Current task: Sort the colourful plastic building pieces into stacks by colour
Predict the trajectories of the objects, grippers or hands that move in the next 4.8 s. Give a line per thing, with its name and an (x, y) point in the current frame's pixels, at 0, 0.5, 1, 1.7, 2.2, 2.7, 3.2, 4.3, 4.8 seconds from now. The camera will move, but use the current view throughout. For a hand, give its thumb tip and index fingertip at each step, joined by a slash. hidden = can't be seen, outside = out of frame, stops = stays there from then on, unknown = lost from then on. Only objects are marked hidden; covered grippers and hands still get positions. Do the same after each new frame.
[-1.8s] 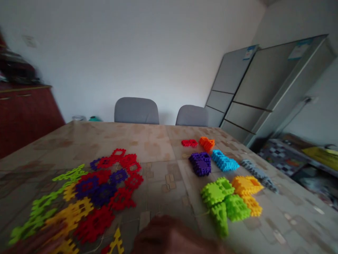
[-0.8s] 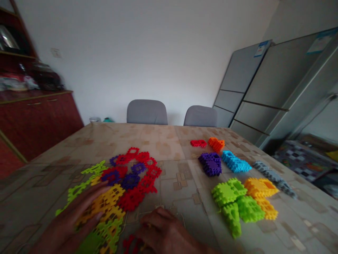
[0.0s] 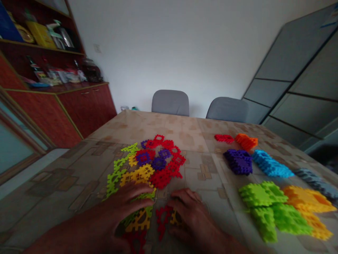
yellow triangle piece: (174, 218) (181, 190) (182, 194) (182, 194) (182, 194) (182, 194) (181, 199) (190, 181) (201, 182)
red square frame piece: hidden hidden hidden hidden hidden (175, 169) (176, 171) (175, 176) (179, 184)
stack of red triangle pieces: (163, 220) (161, 225) (178, 216) (172, 231) (165, 238) (167, 238) (173, 231) stops
left hand: (128, 247)/(151, 203) (136, 236)/(157, 219) (146, 247)/(153, 235) (148, 206)/(158, 202) (147, 196)/(157, 194) (154, 185)/(161, 179) (170, 178)/(175, 169) (162, 169)/(169, 162) (161, 169)/(169, 167)
right hand: (169, 233)/(165, 208) (160, 234)/(159, 220) (181, 219)/(172, 204) (185, 228)/(176, 212) (162, 244)/(162, 226) (163, 246)/(165, 227) (186, 208)/(182, 207) (198, 185)/(190, 180) (180, 196)/(174, 189)

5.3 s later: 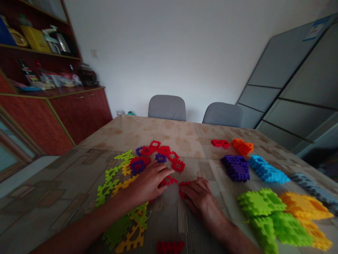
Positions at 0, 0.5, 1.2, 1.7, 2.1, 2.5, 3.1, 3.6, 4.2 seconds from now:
stack of red triangle pieces: (170, 247) outside outside outside outside (163, 251) (163, 252) (163, 250) hidden
purple square window piece: (137, 166) (137, 166) (137, 166) (140, 172) (142, 179) (143, 190) stops
red square piece with round hole: hidden (153, 192) (153, 192) (153, 192) (153, 192) (153, 192) (153, 192) (167, 202) (168, 201)
left hand: (164, 184)/(176, 173) outside (146, 204)/(156, 185) (138, 187)/(146, 180) (139, 185)/(146, 174) (132, 174)/(138, 167) (139, 186)/(149, 175) (148, 207)/(158, 203) (162, 163)/(167, 153)
right hand: (184, 198)/(178, 194) (191, 197)/(185, 197) outside/(153, 249) outside/(154, 245) outside/(157, 243) outside/(157, 241) outside/(158, 242) outside/(161, 241) outside/(161, 240)

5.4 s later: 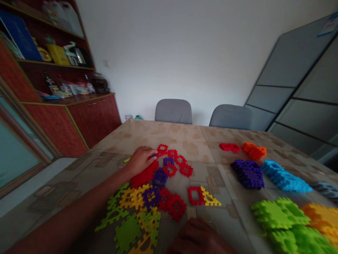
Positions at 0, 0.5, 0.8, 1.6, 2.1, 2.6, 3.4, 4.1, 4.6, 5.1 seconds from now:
stack of red triangle pieces: hidden (180, 253) (180, 253) outside outside outside outside outside outside outside
left hand: (157, 159)/(157, 155) (163, 154)/(162, 147) (166, 189)/(175, 171) outside/(178, 238) outside/(174, 246) outside outside outside outside outside

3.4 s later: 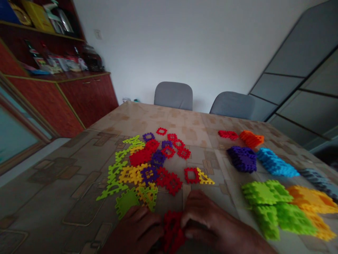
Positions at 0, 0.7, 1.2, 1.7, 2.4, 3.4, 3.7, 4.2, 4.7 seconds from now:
stack of red triangle pieces: (172, 230) (172, 229) (172, 229) (170, 227) (171, 227) (170, 221) (170, 221) (181, 205) (196, 162)
left hand: (167, 247)/(164, 237) outside/(163, 237) (168, 249)/(169, 231) (166, 253)/(163, 236) (168, 249)/(159, 237) (164, 226)/(166, 226) (169, 225)/(166, 226) (165, 209)/(176, 208) (189, 167)/(193, 163)
right hand: (182, 237)/(182, 238) (186, 250)/(174, 218) (177, 230)/(177, 229) (174, 225)/(174, 218) (171, 232)/(172, 226) (177, 228)/(172, 217) (177, 225)/(173, 220) (189, 217)/(182, 204) (199, 170)/(199, 161)

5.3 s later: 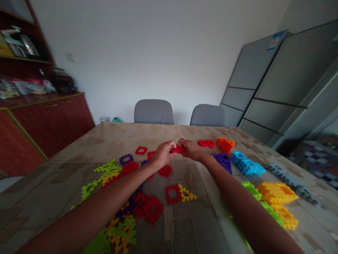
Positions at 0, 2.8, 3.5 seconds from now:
stack of red triangle pieces: (177, 150) (209, 143) (208, 144)
left hand: (180, 151)/(178, 146) (167, 150)/(167, 149) (153, 158)/(153, 159)
right hand: (175, 151)/(176, 148) (209, 148)/(212, 145) (211, 149)/(213, 146)

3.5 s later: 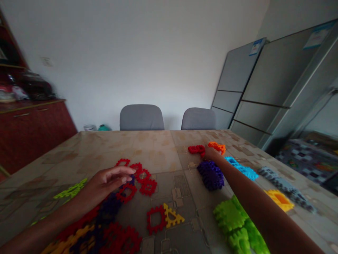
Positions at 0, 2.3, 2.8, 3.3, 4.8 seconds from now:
stack of red triangle pieces: (200, 150) (198, 151) (197, 151) (196, 152) (193, 155)
red square window piece: (148, 187) (148, 187) (148, 187) (148, 187) (155, 179)
left hand: (130, 176)/(133, 175) (100, 182)/(103, 180) (97, 184)/(101, 182) unknown

